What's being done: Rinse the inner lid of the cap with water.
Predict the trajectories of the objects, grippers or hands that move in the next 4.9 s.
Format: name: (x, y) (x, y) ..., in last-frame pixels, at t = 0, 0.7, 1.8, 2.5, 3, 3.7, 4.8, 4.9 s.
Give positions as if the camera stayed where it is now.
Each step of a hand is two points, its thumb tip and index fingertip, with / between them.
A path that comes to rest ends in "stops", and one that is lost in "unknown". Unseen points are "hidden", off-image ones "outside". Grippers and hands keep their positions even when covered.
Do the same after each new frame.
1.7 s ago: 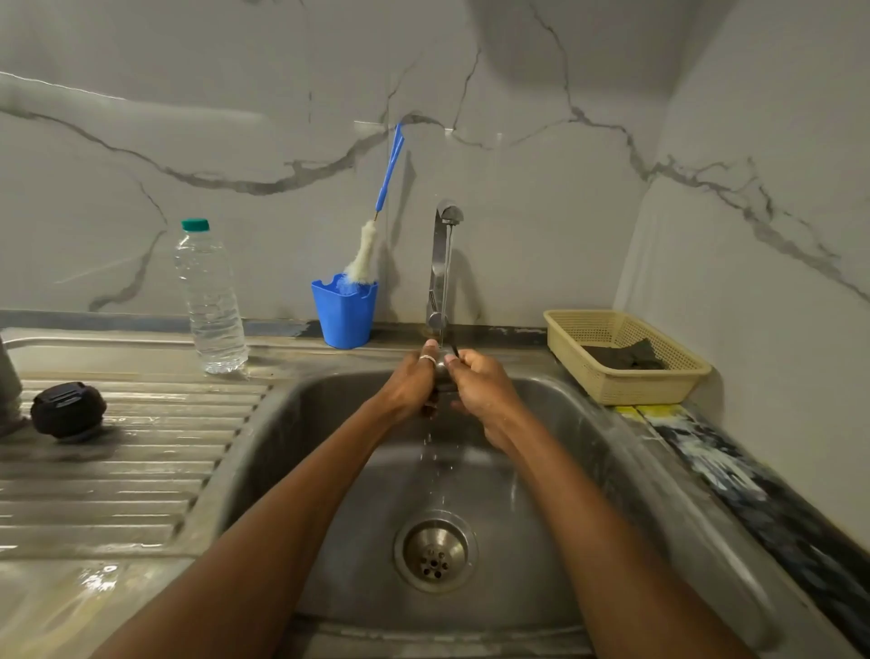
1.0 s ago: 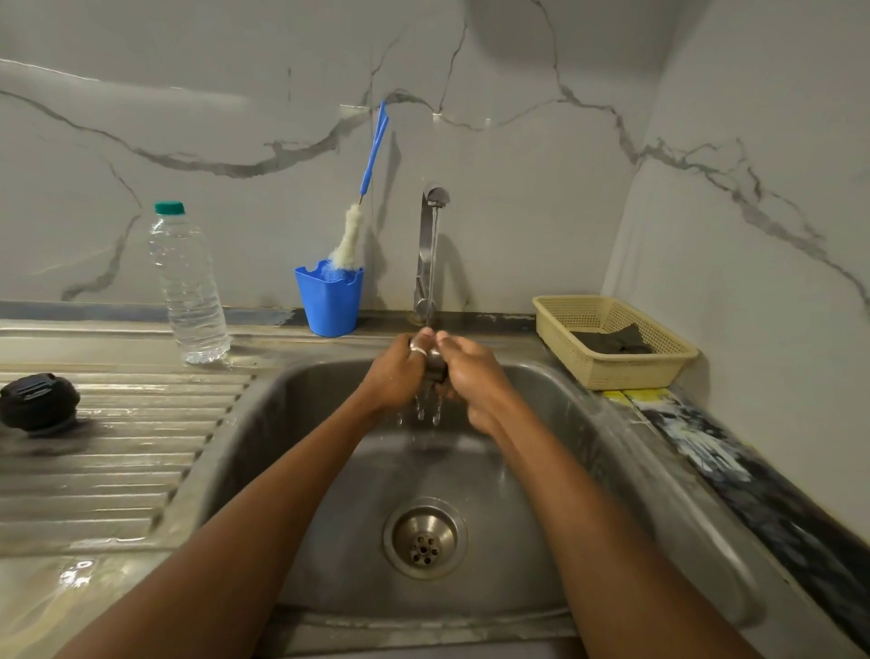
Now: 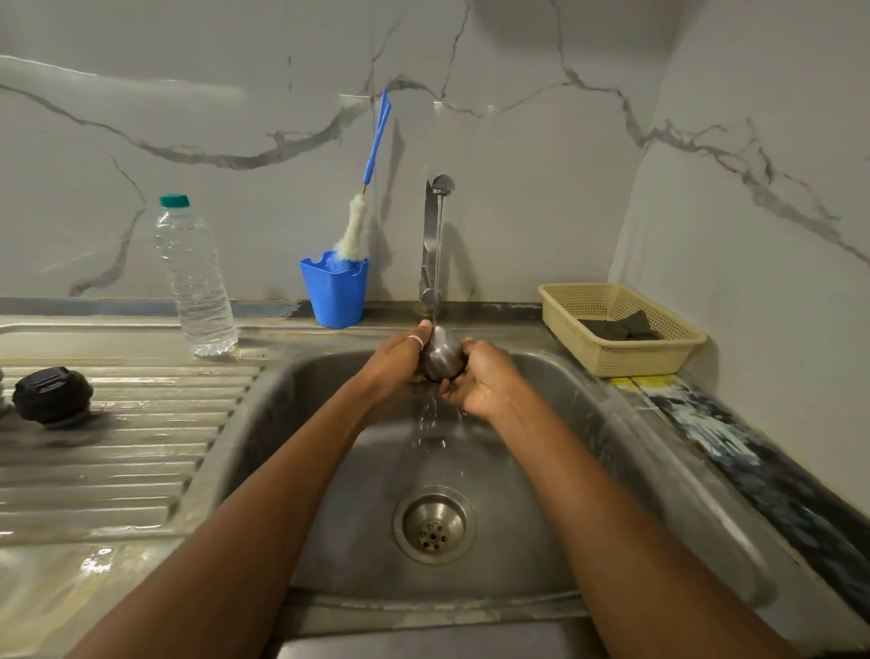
steel thermos cap with black lining: (443, 355) (432, 362) (428, 350) (436, 340) (430, 353) (424, 341) (426, 371) (431, 368)
left hand: (427, 322)/(446, 343) (421, 317)/(439, 345) (413, 306)/(426, 337) (423, 313)/(435, 319) (422, 329)/(443, 353) (414, 327)/(437, 346) (382, 336)/(415, 372) (383, 336)/(418, 371)
right hand: (458, 350)/(441, 347) (424, 337)/(422, 345) (433, 343)/(439, 329) (432, 331)/(422, 342) (430, 334)/(428, 357) (415, 318)/(427, 375) (405, 390)/(419, 369) (410, 387)/(427, 365)

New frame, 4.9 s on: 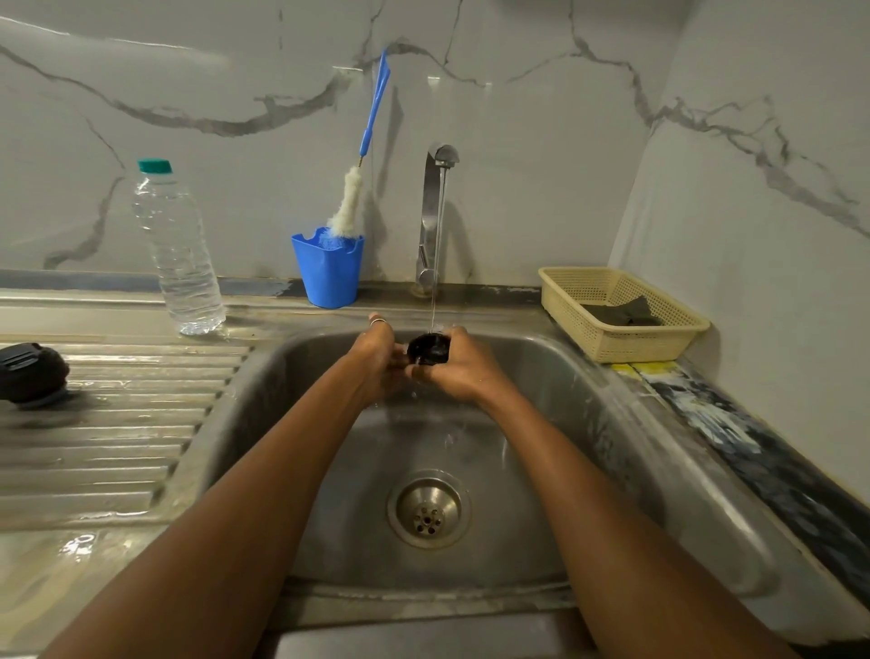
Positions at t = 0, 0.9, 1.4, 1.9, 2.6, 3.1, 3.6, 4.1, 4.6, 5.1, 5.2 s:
steel thermos cap with black lining: (428, 351) (450, 352) (424, 360) (432, 354) (430, 390) (424, 368) (439, 359) (429, 377) (382, 311) (158, 347) (151, 353)
left hand: (379, 317)/(414, 354) (425, 370)/(434, 379) (391, 321)/(402, 303) (415, 282)/(434, 255) (396, 395)/(405, 379) (382, 414)/(393, 390) (387, 413)/(396, 392) (386, 409)/(391, 392) (356, 363)/(348, 336) (65, 392)/(112, 368) (55, 399)/(105, 379)
right hand: (406, 370)/(424, 347) (438, 374)/(447, 342) (405, 381)/(423, 353) (413, 377)/(427, 353) (433, 429)/(427, 380) (414, 403)/(428, 361) (418, 389)/(435, 358) (415, 405)/(425, 373) (340, 348)/(377, 298) (109, 379)/(127, 356) (94, 387)/(126, 354)

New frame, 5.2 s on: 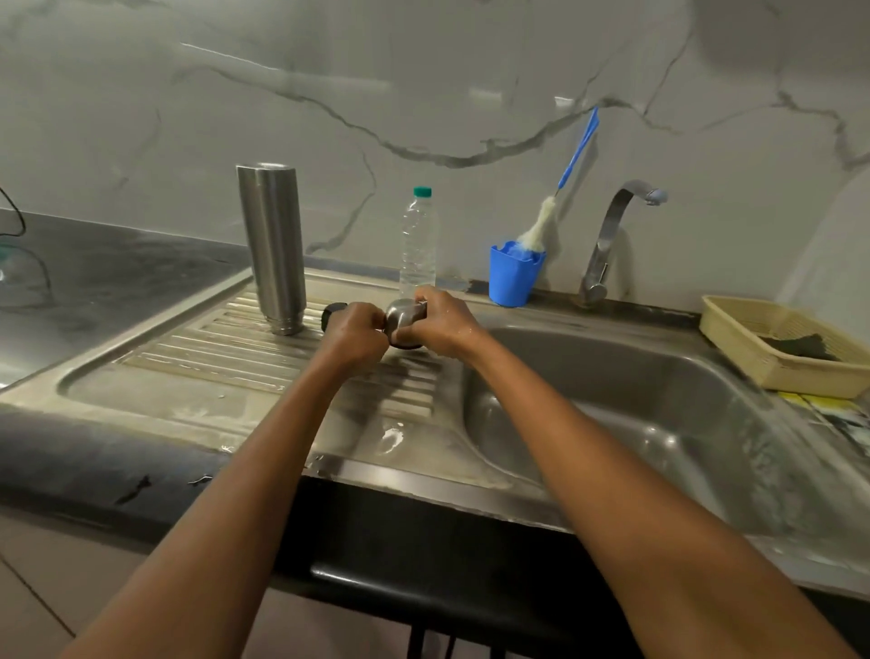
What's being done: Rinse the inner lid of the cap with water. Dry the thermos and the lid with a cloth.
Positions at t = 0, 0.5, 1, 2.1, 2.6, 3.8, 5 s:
dark olive cloth: (799, 348) (799, 348) (799, 348) (770, 352) (831, 262) (617, 356) (615, 354)
left hand: (370, 339)/(389, 332) (367, 348)/(375, 356) (458, 313)/(459, 307) (752, 321)/(746, 313) (793, 284)/(758, 268) (604, 290)/(614, 296) (619, 247)/(610, 286)
right hand: (397, 335)/(409, 318) (391, 350)/(405, 321) (521, 334)/(534, 328) (770, 345)/(763, 333) (859, 226)/(856, 239) (637, 326)/(621, 322) (663, 330)/(611, 297)

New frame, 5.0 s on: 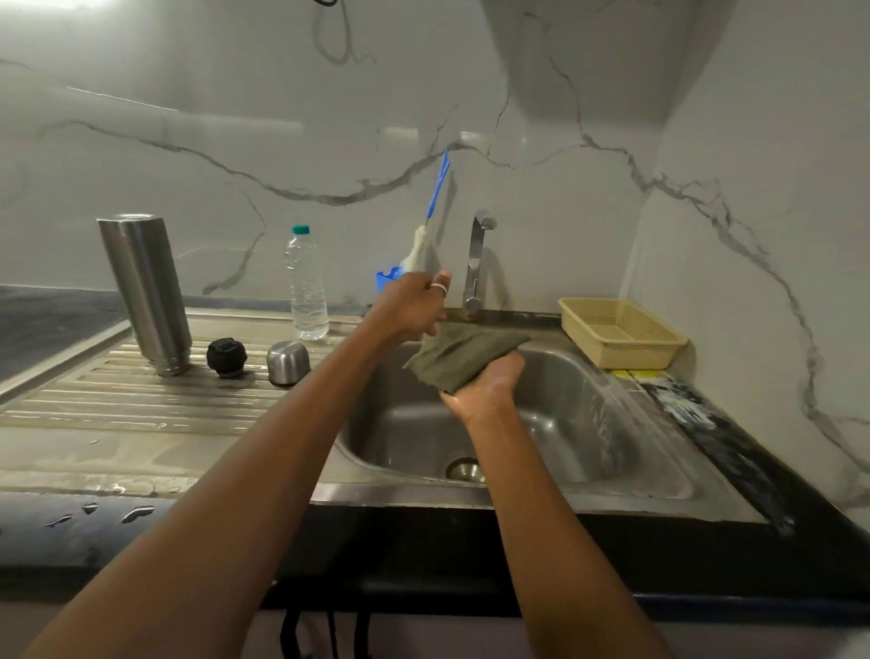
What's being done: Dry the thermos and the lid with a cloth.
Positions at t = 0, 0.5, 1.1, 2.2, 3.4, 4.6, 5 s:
dark olive cloth: (462, 355) (352, 340) (305, 338) (537, 327) (460, 372) (502, 310) (479, 279)
steel thermos body: (147, 294) (147, 294) (144, 289) (426, 304) (421, 311) (490, 323) (467, 329)
left hand: (446, 267)/(446, 299) (245, 311)/(247, 313) (186, 293)/(123, 288) (424, 287)/(434, 301) (413, 295)/(421, 310) (498, 349)/(491, 315) (451, 320)/(475, 337)
right hand: (495, 330)/(452, 307) (412, 309)/(380, 309) (381, 305)/(342, 309) (580, 288)/(528, 288) (442, 344)/(464, 315) (510, 306)/(509, 299) (467, 280)/(488, 281)

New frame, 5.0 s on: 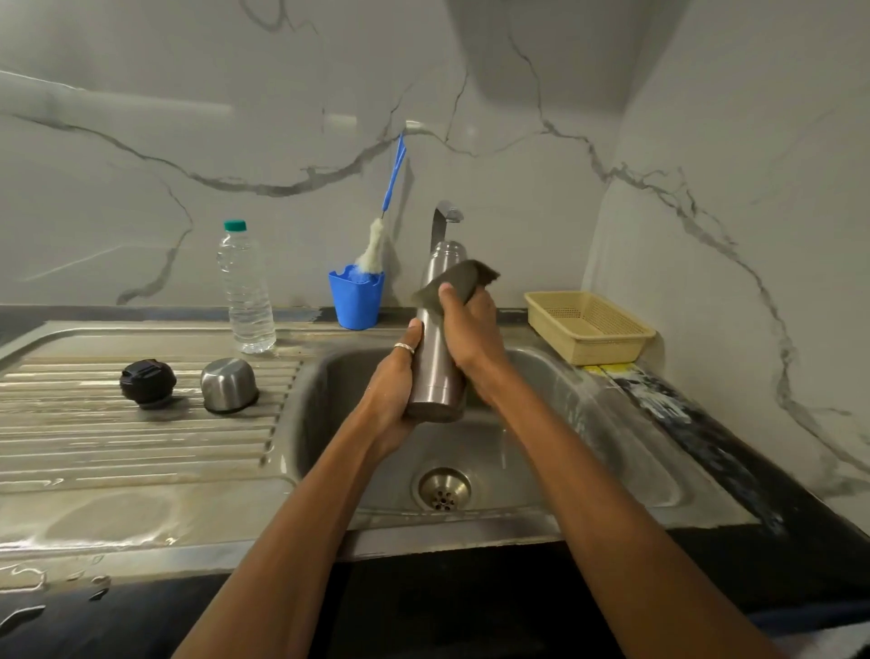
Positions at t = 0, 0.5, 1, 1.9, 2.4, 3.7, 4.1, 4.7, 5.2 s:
dark olive cloth: (457, 283) (423, 330) (428, 355) (432, 341) (401, 401) (406, 386) (423, 309) (409, 320) (399, 380)
steel thermos body: (439, 336) (417, 337) (424, 341) (434, 373) (404, 358) (414, 369) (435, 374) (432, 377) (412, 371)
left hand: (421, 327)/(448, 344) (394, 317)/(436, 321) (396, 319)/(440, 331) (420, 330)/(454, 348) (383, 314)/(414, 331) (398, 314)/(424, 341) (426, 328)/(452, 352) (422, 324)/(445, 344) (405, 313)/(440, 326)
right hand: (438, 281)/(458, 281) (418, 320)/(425, 289) (414, 339)/(453, 297) (435, 321)/(459, 286) (406, 372)/(426, 330) (413, 365)/(442, 332) (440, 278)/(442, 265) (422, 288)/(432, 261) (406, 345)/(432, 307)

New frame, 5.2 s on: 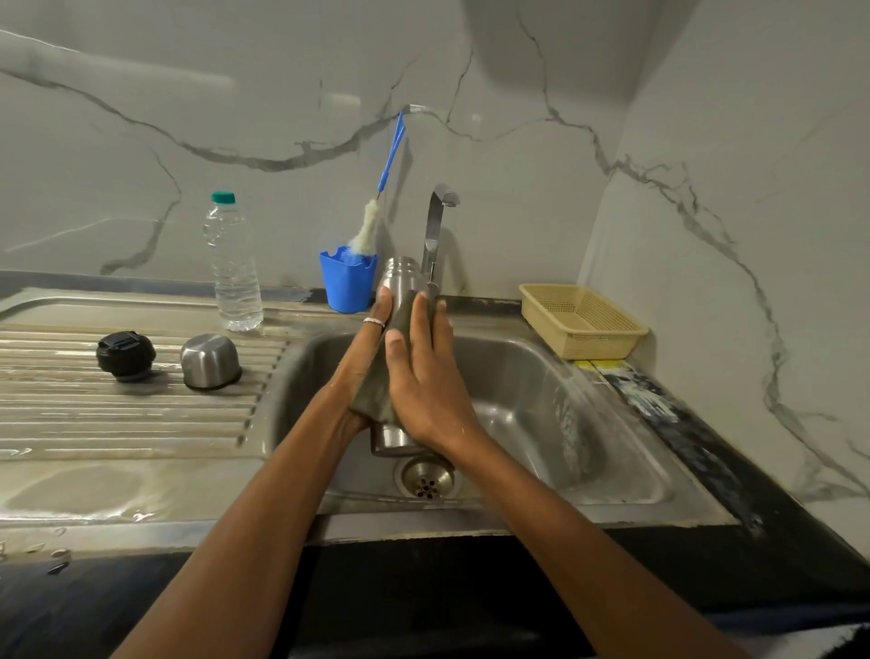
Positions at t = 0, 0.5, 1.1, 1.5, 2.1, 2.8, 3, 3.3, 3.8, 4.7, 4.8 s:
dark olive cloth: (383, 364) (404, 348) (416, 316) (387, 347) (374, 380) (422, 381) (440, 401) (465, 410) (456, 331) (486, 317) (500, 278)
steel thermos body: (398, 356) (401, 363) (411, 370) (400, 358) (385, 342) (353, 325) (377, 323) (371, 327) (414, 372) (450, 348) (453, 348)
left hand: (393, 296)/(429, 311) (390, 296)/(425, 321) (418, 306)/(441, 338) unknown
right hand: (392, 329)/(422, 291) (405, 315)/(434, 295) (435, 277)/(453, 267) (393, 306)/(414, 269) (380, 348)/(419, 305) (437, 348)/(394, 367) (451, 357)/(411, 375) (447, 367)/(432, 370) (407, 296)/(441, 296) (445, 280)/(463, 286) (449, 281)/(469, 285)

